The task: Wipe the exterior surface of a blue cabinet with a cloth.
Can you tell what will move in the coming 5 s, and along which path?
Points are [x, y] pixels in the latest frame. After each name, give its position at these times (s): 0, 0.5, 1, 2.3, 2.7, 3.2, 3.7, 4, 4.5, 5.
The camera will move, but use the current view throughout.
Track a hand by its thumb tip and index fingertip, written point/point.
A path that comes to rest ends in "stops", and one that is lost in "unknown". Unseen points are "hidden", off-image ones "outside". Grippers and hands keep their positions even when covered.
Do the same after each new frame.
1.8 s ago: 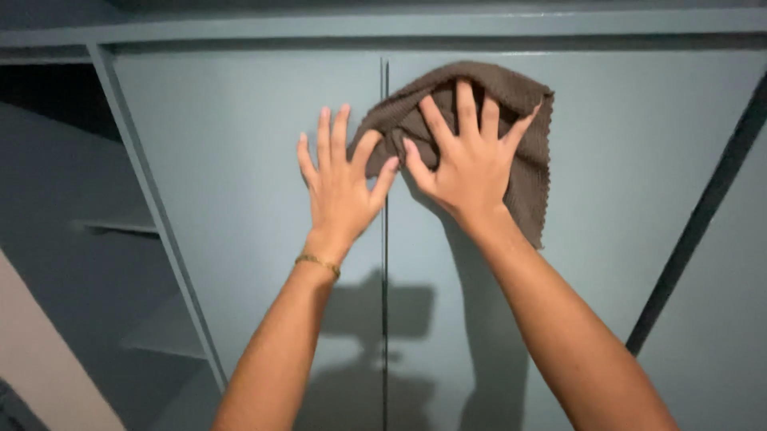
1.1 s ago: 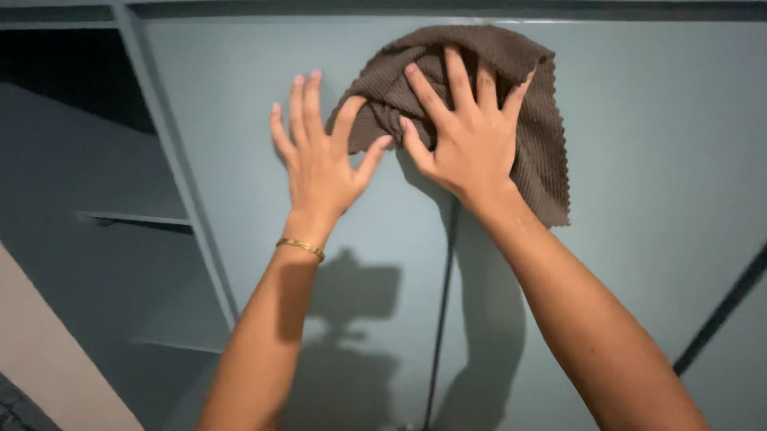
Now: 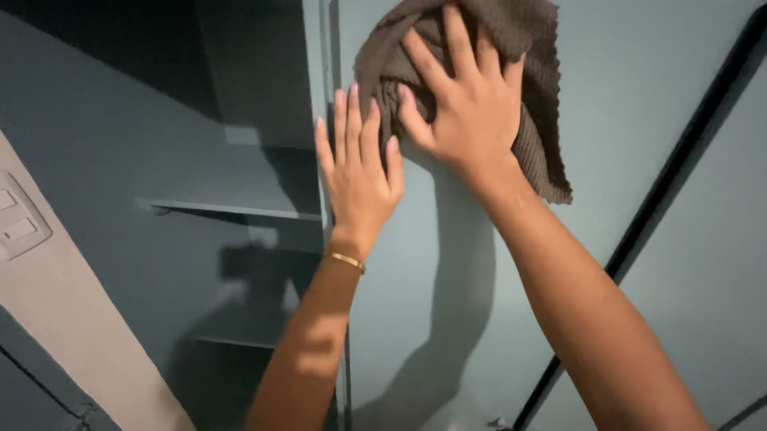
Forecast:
brown ribbed cloth: [467, 69] [423, 157] [449, 216] [479, 260] [469, 265] [461, 260] [504, 233] [513, 212] [565, 224] [615, 206]
left hand: [395, 139]/[374, 101] [381, 207]/[371, 188] [416, 237]/[407, 212] [438, 261]/[448, 235] [436, 270]/[445, 247] [432, 275]/[428, 252] [468, 263]/[462, 236] [511, 247]/[498, 210] [531, 241]/[559, 213] [573, 225]/[583, 184]
right hand: [403, 80]/[410, 27] [387, 173]/[377, 138] [411, 240]/[416, 216] [440, 266]/[442, 248] [440, 277]/[440, 260] [441, 277]/[433, 267] [479, 259]/[472, 248] [513, 240]/[494, 224] [537, 244]/[546, 216] [581, 222]/[608, 190]

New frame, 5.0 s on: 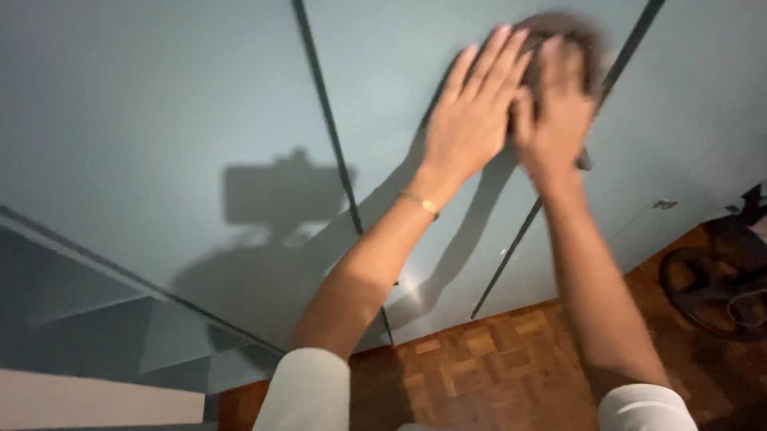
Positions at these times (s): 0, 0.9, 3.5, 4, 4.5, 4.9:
brown ribbed cloth: [555, 66] [522, 66] hidden [558, 67] [499, 58] [472, 69]
left hand: [510, 94]/[524, 40] [444, 92]/[456, 44] unknown
right hand: [516, 90]/[549, 46] [457, 87]/[460, 38] unknown

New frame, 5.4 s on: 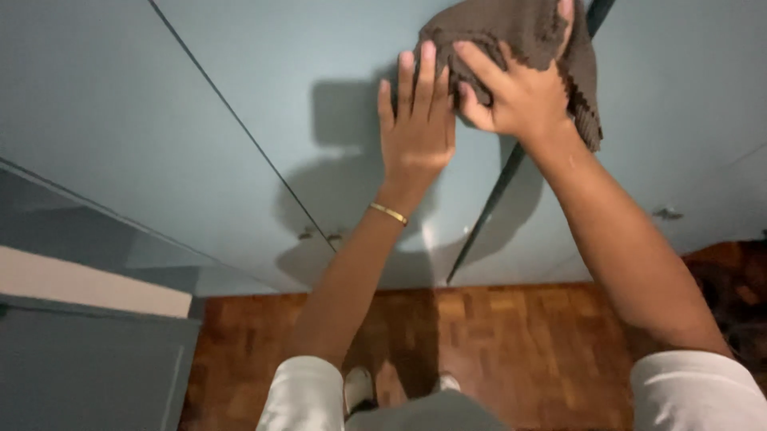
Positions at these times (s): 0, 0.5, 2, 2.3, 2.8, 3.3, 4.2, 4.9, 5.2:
brown ribbed cloth: [515, 54] [488, 90] [483, 136] [487, 132] [554, 82] [547, 96] [561, 85] [576, 28] [588, 30]
left hand: [451, 95]/[442, 59] [437, 122]/[433, 91] [437, 156]/[422, 147] [438, 157]/[425, 148] [494, 111]/[497, 77] [499, 109]/[501, 76] [495, 107]/[495, 72] [518, 63]/[509, 8] [536, 63]/[533, 9]
right hand: [461, 74]/[460, 39] [446, 104]/[449, 76] [448, 159]/[440, 144] [454, 158]/[444, 144] [497, 112]/[505, 72] [493, 111]/[512, 68] [505, 118]/[501, 92] [514, 65]/[523, 23] [530, 60]/[543, 18]

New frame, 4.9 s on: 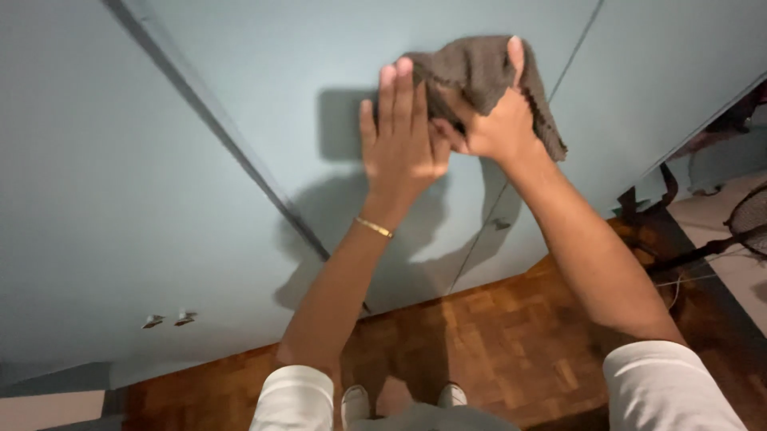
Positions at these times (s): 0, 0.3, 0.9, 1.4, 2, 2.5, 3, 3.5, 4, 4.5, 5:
brown ribbed cloth: [482, 86] [493, 88] [498, 96] [491, 55] [449, 92] [438, 127] [450, 111] [461, 90] [480, 93] [486, 136] [481, 141]
left hand: [434, 121]/[416, 74] [451, 119]/[440, 72] [443, 112]/[452, 69] [427, 91]/[421, 37] [410, 127]/[387, 100] [405, 163]/[384, 147] [412, 152]/[388, 130] [414, 130]/[393, 101] [437, 112]/[424, 76] [439, 147]/[441, 111] [426, 157]/[435, 123]
right hand: [434, 118]/[435, 81] [447, 114]/[452, 76] [455, 105]/[472, 80] [436, 78]/[449, 40] [411, 117]/[406, 85] [408, 154]/[391, 137] [414, 147]/[393, 125] [422, 115]/[413, 95] [443, 110]/[443, 83] [447, 139]/[459, 117] [436, 149]/[450, 122]

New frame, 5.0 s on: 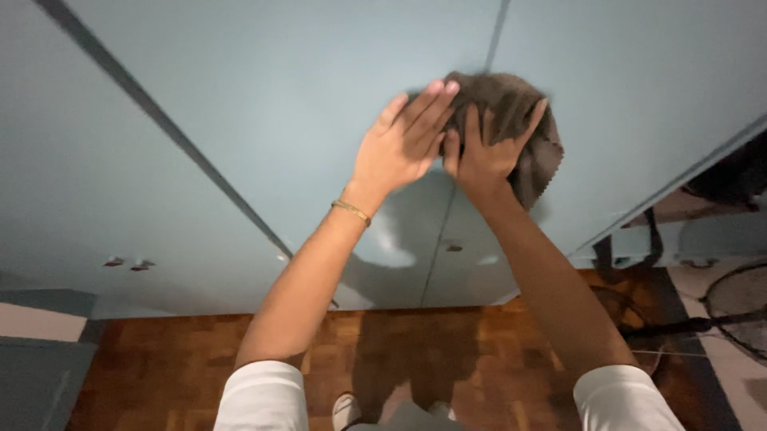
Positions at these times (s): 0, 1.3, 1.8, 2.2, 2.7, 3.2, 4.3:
brown ribbed cloth: [501, 122] [433, 127] [454, 165] [449, 179] [454, 180] [455, 149] [485, 91]
left hand: [442, 130]/[456, 94] [397, 158]/[378, 139] [411, 183]/[402, 162] [408, 188]/[416, 161] [412, 181]/[425, 157] [404, 152]/[413, 123] [423, 108]/[421, 63]
right hand: [454, 128]/[472, 101] [399, 150]/[381, 124] [428, 181]/[421, 163] [415, 185]/[425, 167] [411, 179]/[431, 160] [406, 160]/[423, 132] [428, 106]/[440, 71]

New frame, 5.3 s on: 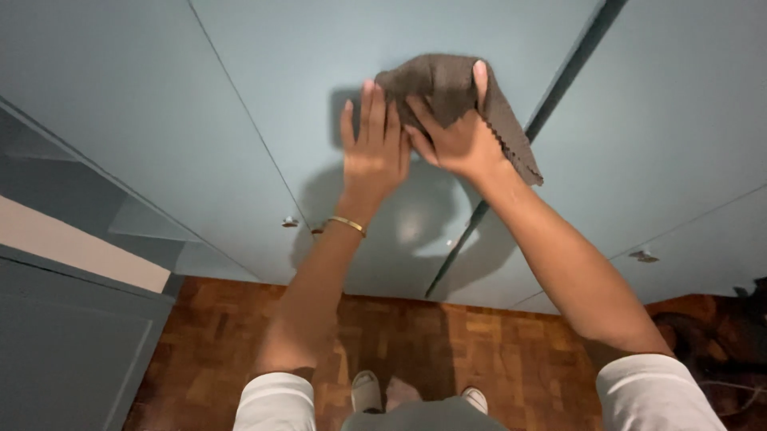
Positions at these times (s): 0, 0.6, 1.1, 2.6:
brown ribbed cloth: [449, 102] [472, 107] [489, 88] [405, 110]
left hand: [407, 127]/[392, 96] [427, 140]/[412, 103] [436, 115]/[431, 73] [372, 135]/[350, 107]
right hand: [413, 126]/[412, 87] [430, 132]/[435, 101] [441, 105]/[453, 72] [371, 135]/[362, 110]

